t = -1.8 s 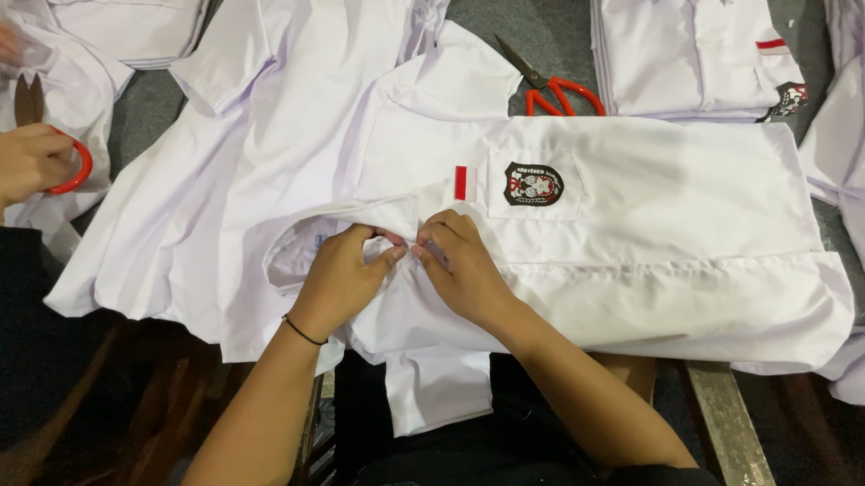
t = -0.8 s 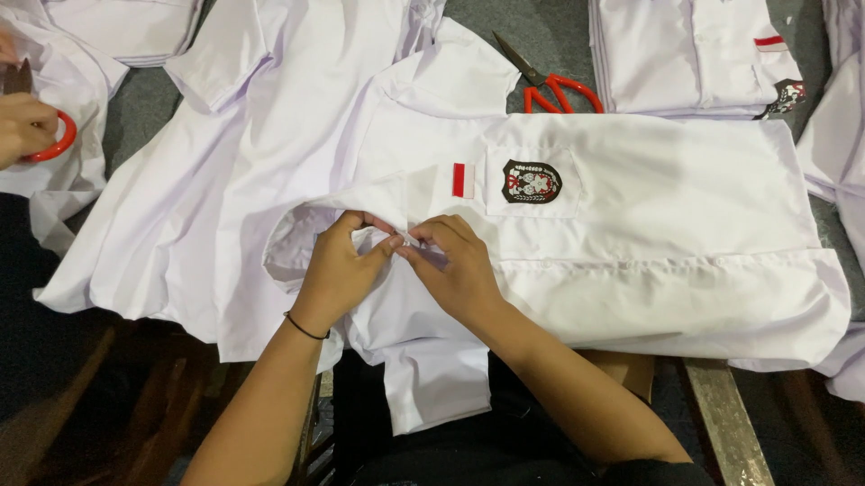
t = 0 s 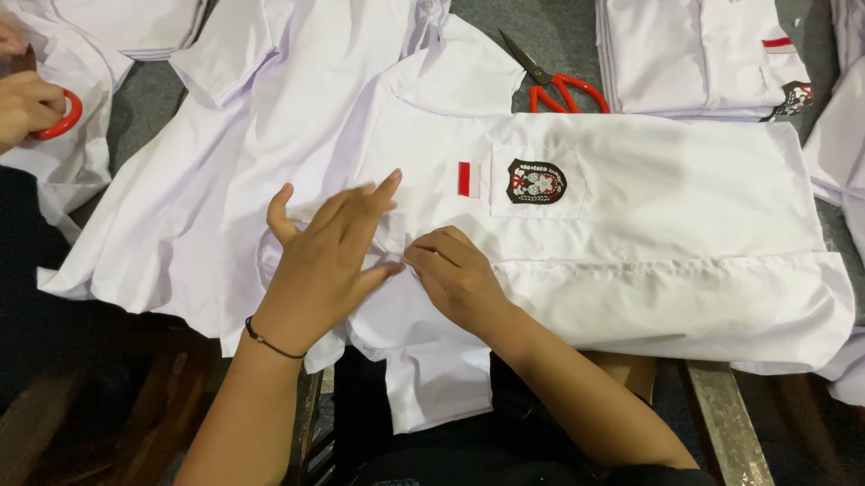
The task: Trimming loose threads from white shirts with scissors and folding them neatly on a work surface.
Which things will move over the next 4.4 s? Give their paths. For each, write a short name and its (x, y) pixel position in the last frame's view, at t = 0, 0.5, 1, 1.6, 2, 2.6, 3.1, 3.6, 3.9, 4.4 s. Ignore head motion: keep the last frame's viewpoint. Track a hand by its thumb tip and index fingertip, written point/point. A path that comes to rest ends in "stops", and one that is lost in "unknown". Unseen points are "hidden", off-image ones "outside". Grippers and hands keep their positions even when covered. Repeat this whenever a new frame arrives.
left hand: (388, 264)/(393, 182) (392, 261)/(396, 255) (385, 256)/(401, 250) (387, 253)/(403, 244) (397, 258)/(406, 246) (389, 253)/(402, 242) (396, 230)/(407, 234) (398, 244)/(407, 235) (395, 251)/(402, 238) (396, 240)/(403, 239)
right hand: (414, 251)/(406, 257) (415, 248)/(414, 247) (420, 244)/(414, 246) (421, 242)/(416, 246) (426, 244)/(422, 250) (422, 252)/(426, 250) (420, 245)/(418, 235) (421, 247)/(419, 236) (417, 247)/(410, 238) (417, 248)/(413, 241)

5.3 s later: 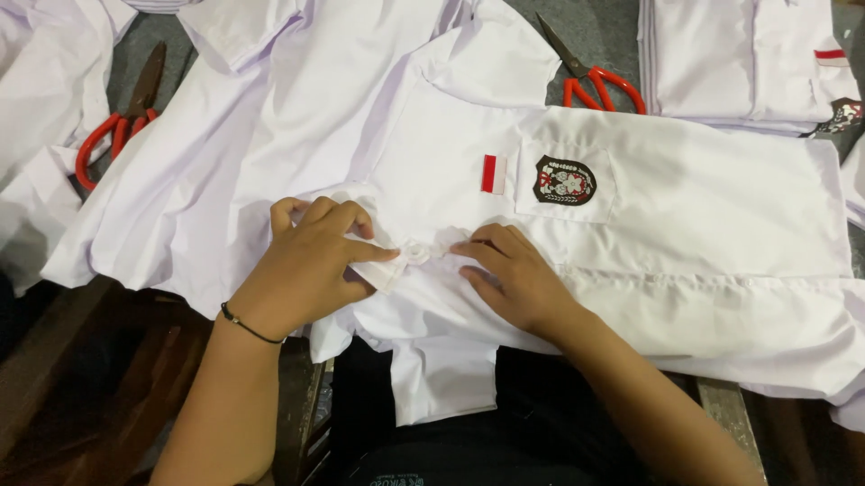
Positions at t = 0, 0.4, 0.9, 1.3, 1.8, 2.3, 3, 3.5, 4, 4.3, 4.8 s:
white shirt with crest and flag patch: (562, 240) (568, 228) (571, 230) (559, 232) (556, 231) (560, 232) (578, 232) (576, 230) stops
left hand: (369, 292)/(381, 267) (420, 258)/(392, 278) (410, 251)/(401, 251) (408, 243)/(403, 246) (406, 232)/(404, 237) (410, 239)/(406, 242) (518, 210)/(519, 199) (513, 199)/(509, 212) (516, 211)/(513, 205) (514, 204)/(511, 211) (496, 199)/(510, 204)
right hand: (471, 266)/(463, 252) (575, 178)/(571, 173) (537, 167)/(531, 165) (430, 244)/(426, 237) (431, 242)/(426, 239) (452, 239)/(450, 236) (596, 109)/(615, 86) stops

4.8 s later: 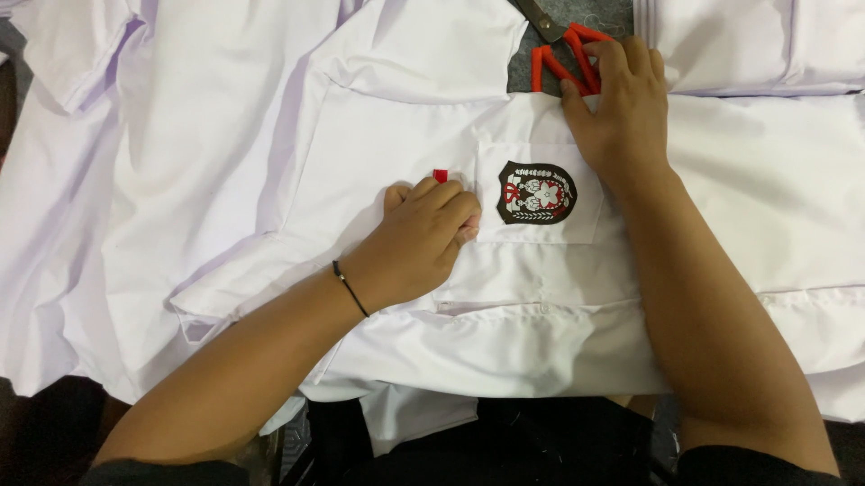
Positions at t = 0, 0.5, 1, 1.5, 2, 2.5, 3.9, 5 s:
red-handled scissors: (558, 39) (558, 39) (558, 39) (558, 39) (589, 6) (843, 32) (561, 353) (553, 352)
white shirt with crest and flag patch: (543, 259) (544, 261) (543, 260) (542, 261) (540, 263) (544, 264) (561, 259) (555, 258)
left hand: (443, 231)/(459, 240) (465, 234)/(468, 234) (441, 222)/(458, 241) (465, 230)/(465, 227) (438, 221)/(450, 241) (447, 227)/(460, 239) (472, 242)/(475, 237) (454, 224)/(469, 238)
right hand: (569, 86)/(588, 54) (571, 83)/(587, 55) (570, 84)/(588, 55) (568, 86)/(590, 55) (586, 26)/(613, 19) outside/(708, 185) (602, 342)/(547, 395) (602, 340)/(536, 396)

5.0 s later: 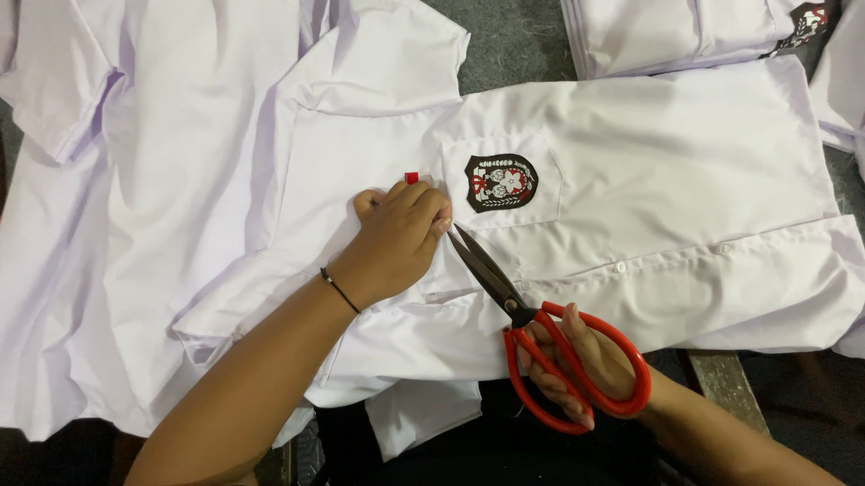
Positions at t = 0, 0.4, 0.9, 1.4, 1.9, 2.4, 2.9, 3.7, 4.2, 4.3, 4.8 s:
red-handled scissors: (530, 325) (530, 323) (528, 321) (529, 324) (529, 326) (542, 320) (581, 312) (559, 310) (550, 314) stops
left hand: (423, 221)/(439, 233) (421, 222)/(439, 234) (426, 221)/(441, 231) (429, 218)/(440, 229) (434, 236)/(444, 225) (445, 241)/(450, 229) (443, 229)/(446, 235) (433, 234)/(440, 231) (421, 225)/(433, 244) (411, 227)/(433, 241) (434, 233)/(441, 230)
right hand: (570, 304)/(522, 370) (571, 304)/(523, 364) (561, 300)/(527, 361) (569, 306)/(531, 366) (571, 316)/(537, 370) (635, 332)/(542, 368) (616, 354)/(568, 337) (603, 306)/(554, 354) (586, 297)/(553, 363) (594, 291)/(566, 368) (585, 292)/(553, 366)

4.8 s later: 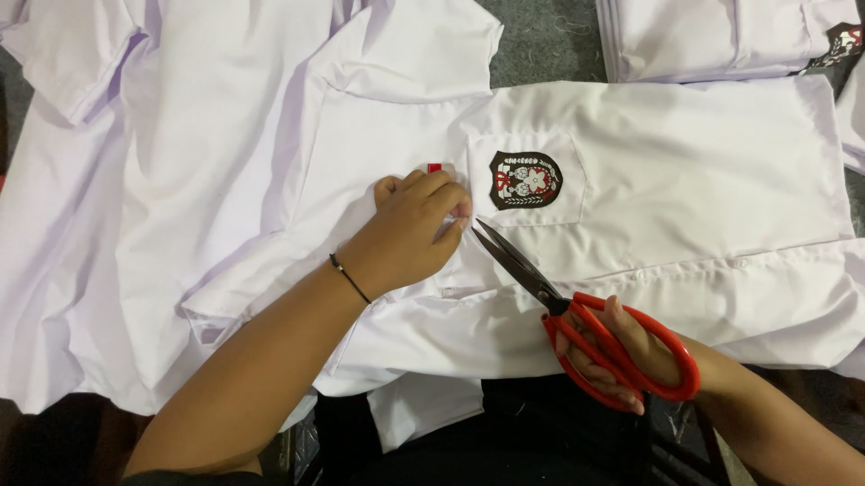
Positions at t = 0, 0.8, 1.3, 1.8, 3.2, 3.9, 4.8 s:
red-handled scissors: (568, 315) (564, 317) (555, 318) (549, 319) (537, 338) (629, 121) (555, 21)
left hand: (453, 226)/(461, 223) (448, 207)/(448, 224) (454, 212)/(445, 229) (452, 207)/(442, 228) (445, 207)/(437, 229) (452, 207)/(452, 222) (455, 216)/(457, 212)
right hand: (611, 295)/(569, 368) (602, 295)/(608, 383) (585, 300)/(587, 388) (573, 304)/(565, 384) (573, 330)/(530, 376) (611, 131)/(627, 123) (514, 163)/(516, 146)

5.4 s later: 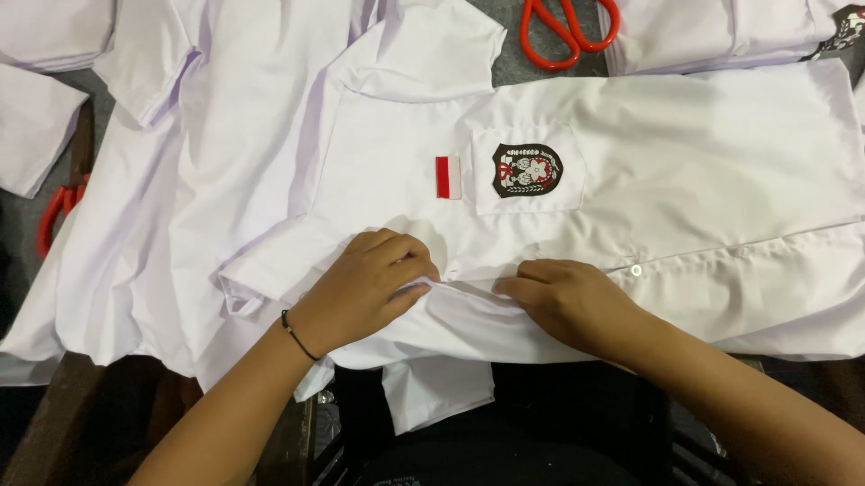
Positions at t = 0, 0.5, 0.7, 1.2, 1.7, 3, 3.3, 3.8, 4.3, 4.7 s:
white shirt with crest and flag patch: (535, 227) (528, 227) (526, 226) (519, 227) (519, 230) (517, 231) (516, 231) (515, 232) (520, 229) (523, 227)
left hand: (426, 288)/(429, 281) (418, 285)/(420, 288) (416, 286)/(422, 286) (425, 288)/(421, 286) (428, 291)/(412, 293) (425, 291)/(414, 293) (425, 289)/(414, 292) (425, 280)/(422, 281) (424, 265)/(437, 287) (437, 263)/(444, 271)
right hand: (512, 291)/(506, 291) (446, 275)/(456, 274) (446, 266)/(451, 269) (451, 267)/(456, 265) (443, 274)/(450, 270) (442, 270)/(454, 266) (448, 267)/(455, 263) (467, 237)/(470, 241) (589, 51)/(595, 54) (558, 36)/outside

